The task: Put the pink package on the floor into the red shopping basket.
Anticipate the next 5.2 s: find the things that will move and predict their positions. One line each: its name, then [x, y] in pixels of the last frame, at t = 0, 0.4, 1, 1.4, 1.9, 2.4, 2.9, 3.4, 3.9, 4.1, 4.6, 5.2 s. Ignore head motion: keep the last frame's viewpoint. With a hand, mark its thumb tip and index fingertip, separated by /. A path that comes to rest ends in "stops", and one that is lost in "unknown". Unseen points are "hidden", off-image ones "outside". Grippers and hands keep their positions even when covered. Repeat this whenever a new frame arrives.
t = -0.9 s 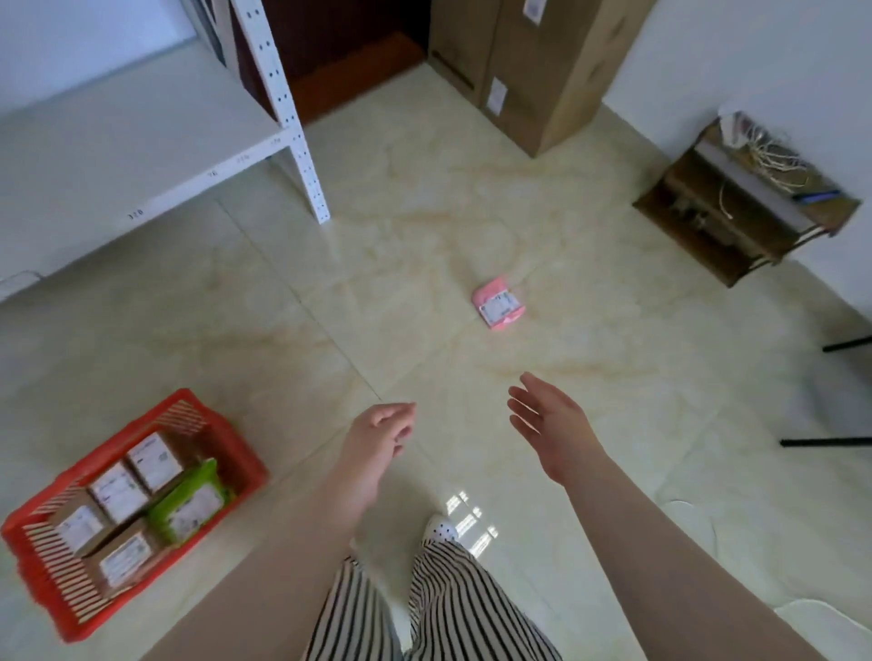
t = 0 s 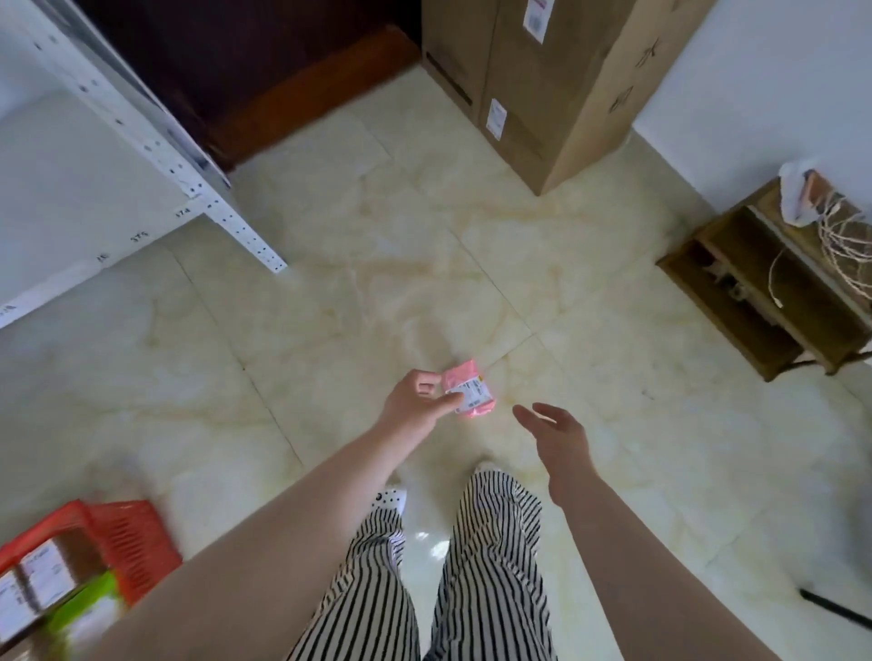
pink package with white shipping label: [469, 390] [469, 390] [467, 385] [457, 357] [316, 423] outside outside outside outside outside outside [71, 636]
left hand: [465, 397]/[441, 381] [474, 384]/[451, 369] [460, 385]/[441, 361] [439, 355]/[421, 355] [264, 454]/[266, 458] outside outside outside outside outside outside [30, 660]/outside
right hand: [514, 407]/[529, 405] [504, 384]/[518, 379] [479, 389]/[478, 390] [470, 340]/[471, 339] [350, 403]/[339, 393] outside outside outside outside outside outside [83, 629]/[95, 605]

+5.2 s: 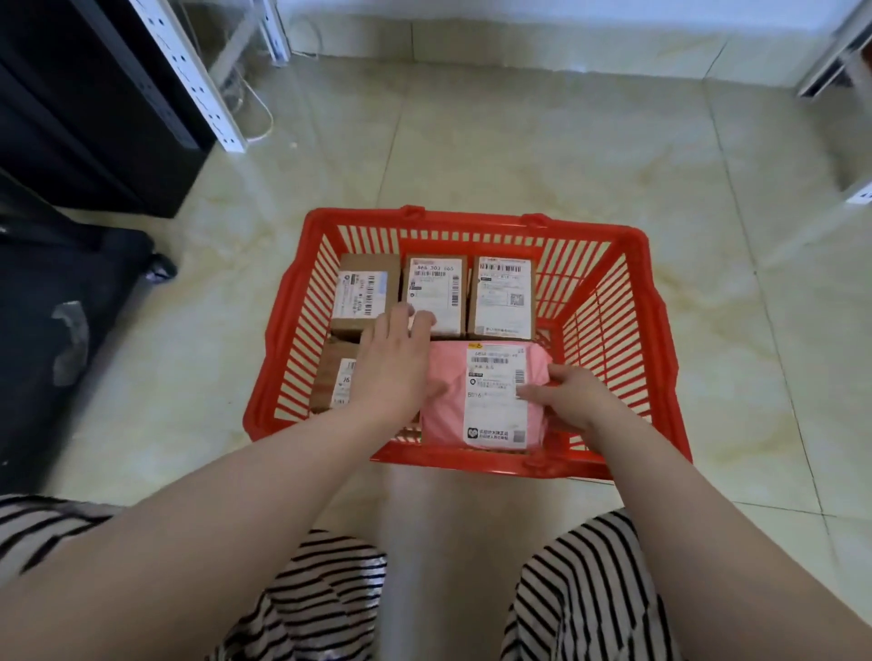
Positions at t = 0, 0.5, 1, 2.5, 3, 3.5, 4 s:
left hand: [446, 376]/[428, 312] [455, 372]/[437, 308] [441, 343]/[421, 289] [457, 417]/[433, 306] [465, 406]/[441, 302] [471, 398]/[448, 302] [470, 382]/[459, 290]
right hand: [522, 398]/[528, 382] [495, 377]/[514, 385] [495, 377]/[510, 397] [488, 441]/[520, 383] [492, 426]/[518, 383] [499, 407]/[520, 378] [500, 391]/[529, 358]

